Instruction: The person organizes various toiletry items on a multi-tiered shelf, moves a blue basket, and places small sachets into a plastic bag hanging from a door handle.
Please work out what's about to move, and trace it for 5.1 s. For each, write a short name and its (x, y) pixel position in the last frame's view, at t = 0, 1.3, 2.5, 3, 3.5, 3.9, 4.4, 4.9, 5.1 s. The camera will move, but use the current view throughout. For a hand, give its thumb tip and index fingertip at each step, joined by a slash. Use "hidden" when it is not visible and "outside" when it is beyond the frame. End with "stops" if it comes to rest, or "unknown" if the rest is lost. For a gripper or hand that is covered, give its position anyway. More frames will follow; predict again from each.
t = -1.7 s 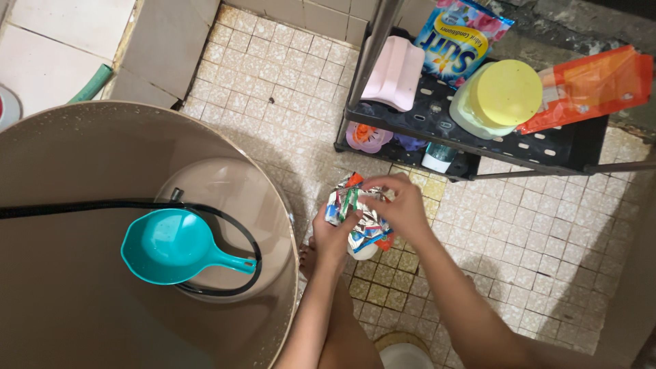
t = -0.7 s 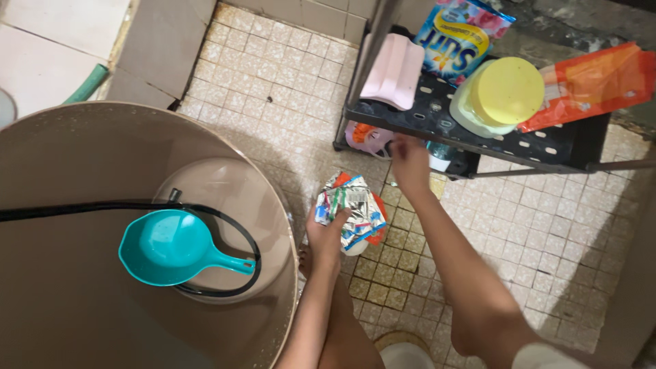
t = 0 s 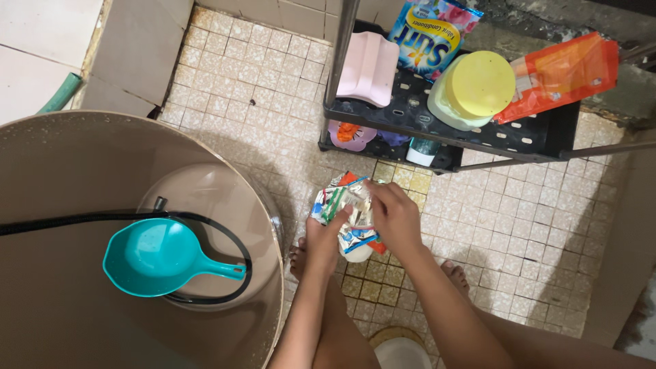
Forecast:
bunch of empty foil sachets: (350, 214) (347, 215) (347, 220) (347, 219) (362, 217) (412, 222) (509, 302) (517, 284) (493, 255)
left hand: (346, 208)/(343, 195) (342, 211)/(339, 198) (344, 216)/(341, 205) (344, 214)/(342, 203) (358, 211)/(354, 195) (402, 208)/(407, 190) (508, 281)/(511, 244) (503, 274)/(495, 236) (480, 242)/(473, 206)
right hand: (374, 195)/(367, 183) (390, 126)/(403, 113) (394, 144)/(397, 142) (409, 152)/(405, 142) (414, 178)/(411, 171) (442, 249)/(436, 221) (549, 358)/(551, 304) outside outside

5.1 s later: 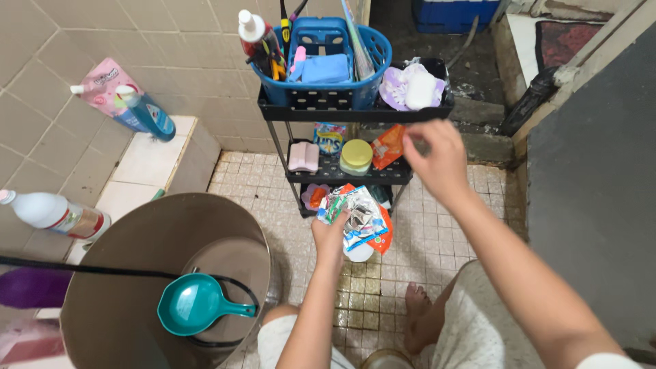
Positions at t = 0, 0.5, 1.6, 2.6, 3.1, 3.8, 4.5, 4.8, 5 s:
bunch of empty foil sachets: (359, 217) (354, 210) (342, 211) (316, 208) (319, 204) (341, 209) (343, 209) stops
lilac soap dish with white soap: (412, 88) (394, 90) (421, 72) (370, 159) (357, 149) (352, 151) stops
left hand: (348, 210)/(345, 198) (343, 203)/(339, 193) (331, 203)/(325, 191) (305, 203)/(301, 192) (309, 197)/(306, 186) (333, 200)/(327, 188) (333, 200)/(327, 187) (337, 198)/(333, 187) (340, 199)/(338, 187)
right hand: (406, 141)/(409, 136) (389, 111)/(397, 92) (412, 99)/(411, 94) (376, 187)/(372, 183) (363, 172)/(360, 168) (397, 102)/(392, 84) (404, 93)/(402, 86) (368, 179)/(363, 167) (353, 198)/(356, 185)

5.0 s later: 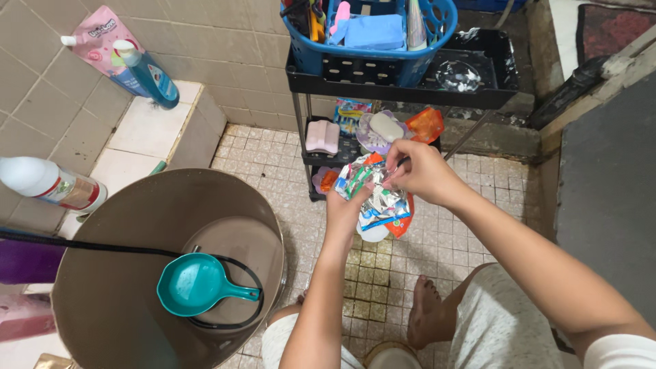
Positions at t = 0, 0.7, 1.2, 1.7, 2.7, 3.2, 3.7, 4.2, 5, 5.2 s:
bunch of empty foil sachets: (376, 195) (379, 198) (380, 195) (378, 194) (378, 192) (381, 196) (432, 202) (508, 187) outside outside
left hand: (371, 185)/(368, 171) (372, 184)/(370, 169) (371, 185)/(367, 172) (371, 183)/(366, 170) (368, 183)/(361, 169) (374, 186)/(367, 173) (428, 191)/(421, 178) (510, 175)/(489, 152) outside outside
right hand: (387, 185)/(392, 171) (380, 183)/(385, 166) (455, 112)/(468, 73) (466, 114)/(465, 94) (467, 115)/(467, 96) (458, 133)/(455, 114) (455, 202)/(456, 182) (527, 191)/(518, 177) outside outside

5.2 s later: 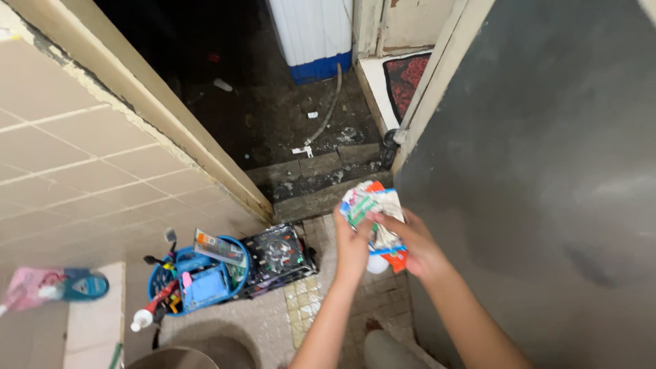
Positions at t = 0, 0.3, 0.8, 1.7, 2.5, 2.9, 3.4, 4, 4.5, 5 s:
bunch of empty foil sachets: (375, 221) (364, 168) (363, 48) outside outside outside outside outside outside outside
left hand: (369, 214)/(355, 198) (353, 164)/(342, 152) (340, 42)/(340, 38) outside outside outside outside outside outside outside
right hand: (377, 216)/(372, 207) (365, 163)/(359, 156) (365, 45)/(359, 48) outside outside outside outside outside outside outside

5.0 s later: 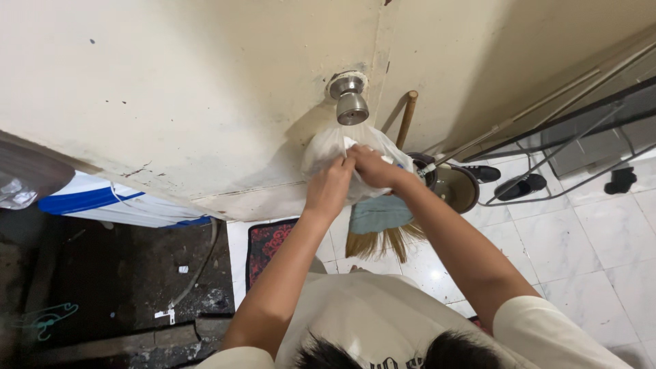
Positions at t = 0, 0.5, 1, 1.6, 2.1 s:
bunch of empty foil sachets: (354, 167) (353, 151) (366, 186) hidden hidden
white plastic bag: (354, 159) (332, 157) (353, 183) hidden hidden
left hand: (343, 172)/(348, 160) (336, 167)/(340, 149) (253, 238)/(231, 216) outside outside
right hand: (356, 169)/(345, 160) (364, 160)/(358, 143) (287, 219)/(274, 208) outside/(139, 366) outside

